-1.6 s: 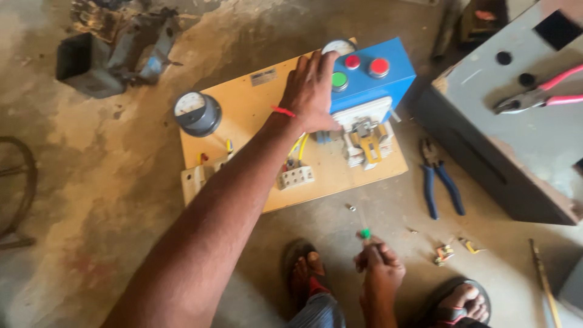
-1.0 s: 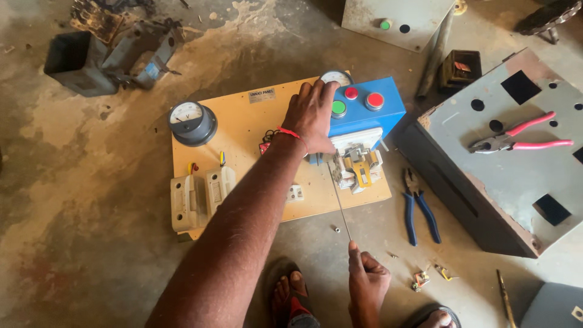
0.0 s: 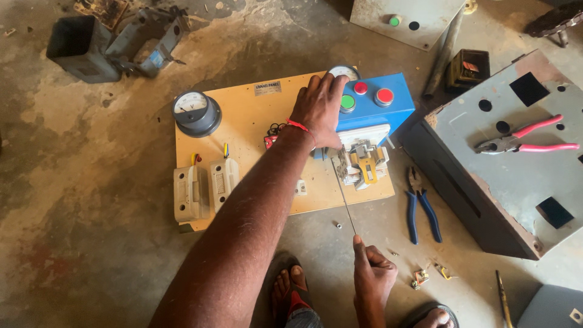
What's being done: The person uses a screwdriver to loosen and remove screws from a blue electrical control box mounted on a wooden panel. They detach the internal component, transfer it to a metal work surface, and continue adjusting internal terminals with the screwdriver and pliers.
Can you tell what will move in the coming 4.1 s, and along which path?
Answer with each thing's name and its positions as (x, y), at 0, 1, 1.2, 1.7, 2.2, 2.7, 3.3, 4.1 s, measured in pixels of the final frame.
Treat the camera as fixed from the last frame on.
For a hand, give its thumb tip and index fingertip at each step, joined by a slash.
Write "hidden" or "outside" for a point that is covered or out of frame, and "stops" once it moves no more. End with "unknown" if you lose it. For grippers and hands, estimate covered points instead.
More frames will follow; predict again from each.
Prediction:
right hand: (358, 240)/(360, 266) (361, 241)/(362, 264) (359, 241)/(363, 266) (358, 239)/(363, 265) (363, 240)/(367, 266) (359, 238)/(359, 260) (359, 238)/(355, 246) (365, 228)/(359, 242)

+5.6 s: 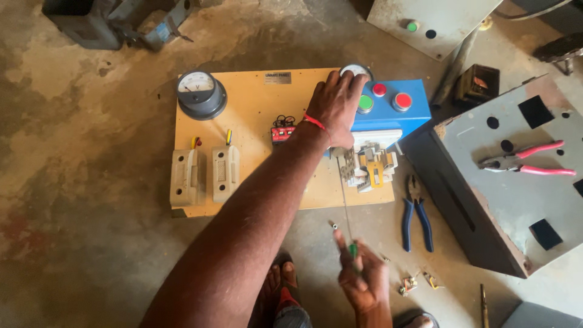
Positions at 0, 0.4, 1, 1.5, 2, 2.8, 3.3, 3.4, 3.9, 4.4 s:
right hand: (372, 238)/(370, 241) (360, 240)/(355, 250) (368, 236)/(367, 244) (371, 247)/(368, 241) (353, 240)/(353, 249) (351, 241)/(352, 246) (381, 256)/(362, 252) (372, 255)/(363, 255) (350, 262)/(348, 263) (353, 258)/(348, 256)

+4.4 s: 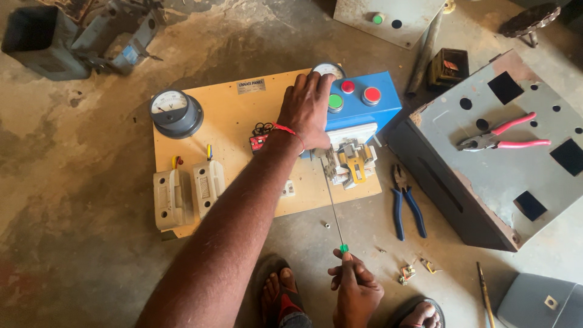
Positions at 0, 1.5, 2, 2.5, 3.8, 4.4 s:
green-handled screwdriver: (338, 225) (343, 224) (342, 224) (343, 222) (403, 274) (444, 239)
small metal screw: hidden hidden hidden hidden (319, 167) (349, 244)
left hand: (321, 140)/(330, 78) (323, 140)/(331, 78) (323, 139)/(330, 78) (323, 139)/(331, 78) (320, 165)/(323, 163) (350, 247)/(346, 243)
right hand: (346, 256)/(342, 255) (347, 251)/(348, 252) (357, 247)/(361, 252) (361, 253)/(365, 256) (424, 254)/(425, 251) (464, 258)/(467, 257)

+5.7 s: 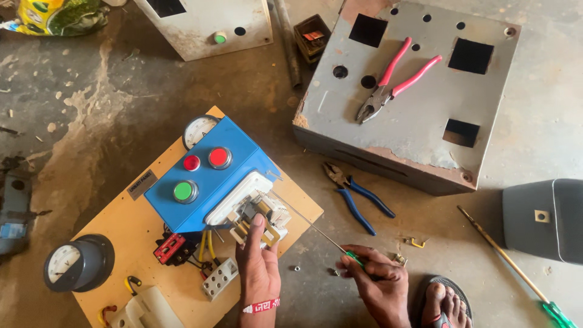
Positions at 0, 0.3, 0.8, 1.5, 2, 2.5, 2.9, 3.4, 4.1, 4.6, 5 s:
green-handled screwdriver: (331, 240) (334, 235) (332, 241) (324, 241) (322, 242) (321, 244) (327, 237) (329, 237) (321, 238) (320, 241) (318, 242)
left hand: (259, 221)/(249, 208) (260, 223)/(252, 211) (262, 180)/(191, 130) (256, 170)/(210, 129) (256, 169)/(209, 127) (257, 169)/(207, 126) (259, 173)/(212, 130) (246, 194)/(212, 118) (242, 188)/(209, 116) stops
right hand: (349, 261)/(346, 257) (356, 252)/(352, 261) (351, 255)/(349, 273) (342, 265)/(349, 273) (340, 265)/(353, 281) (343, 259)/(343, 273) (340, 249)/(344, 266) (344, 253)/(348, 261) (344, 246)/(342, 243) (332, 246)/(336, 246) (344, 247)/(335, 253)

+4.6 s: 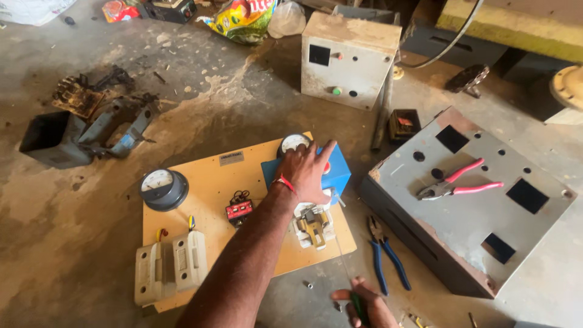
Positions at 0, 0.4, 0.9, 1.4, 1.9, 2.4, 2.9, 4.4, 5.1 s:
green-handled screwdriver: (345, 271) (346, 269) (356, 266) (360, 270) stops
right hand: (355, 279)/(356, 282) (365, 283)/(356, 285) (391, 284)/(384, 291) (389, 298)/(378, 311) (384, 303)/(380, 308) (395, 302)/(384, 313) (386, 303)/(383, 313) (394, 302)/(382, 316) (393, 300)/(381, 311)

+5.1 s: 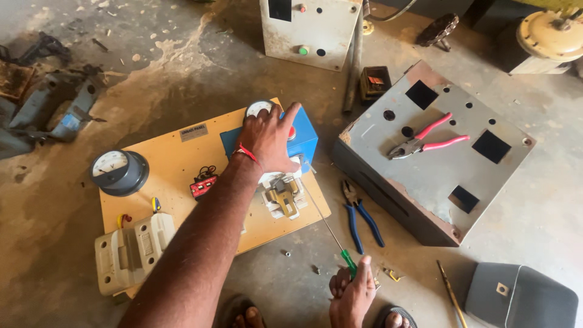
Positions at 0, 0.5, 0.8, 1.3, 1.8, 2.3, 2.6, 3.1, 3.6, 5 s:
right hand: (367, 259)/(356, 270) (358, 262)/(359, 273) (351, 263)/(350, 265) (341, 251)/(343, 262) (343, 251)/(342, 251) (350, 247)/(346, 250) (346, 251)/(346, 253) (343, 248)/(348, 250) (342, 254)/(348, 258) (333, 247)/(332, 255)

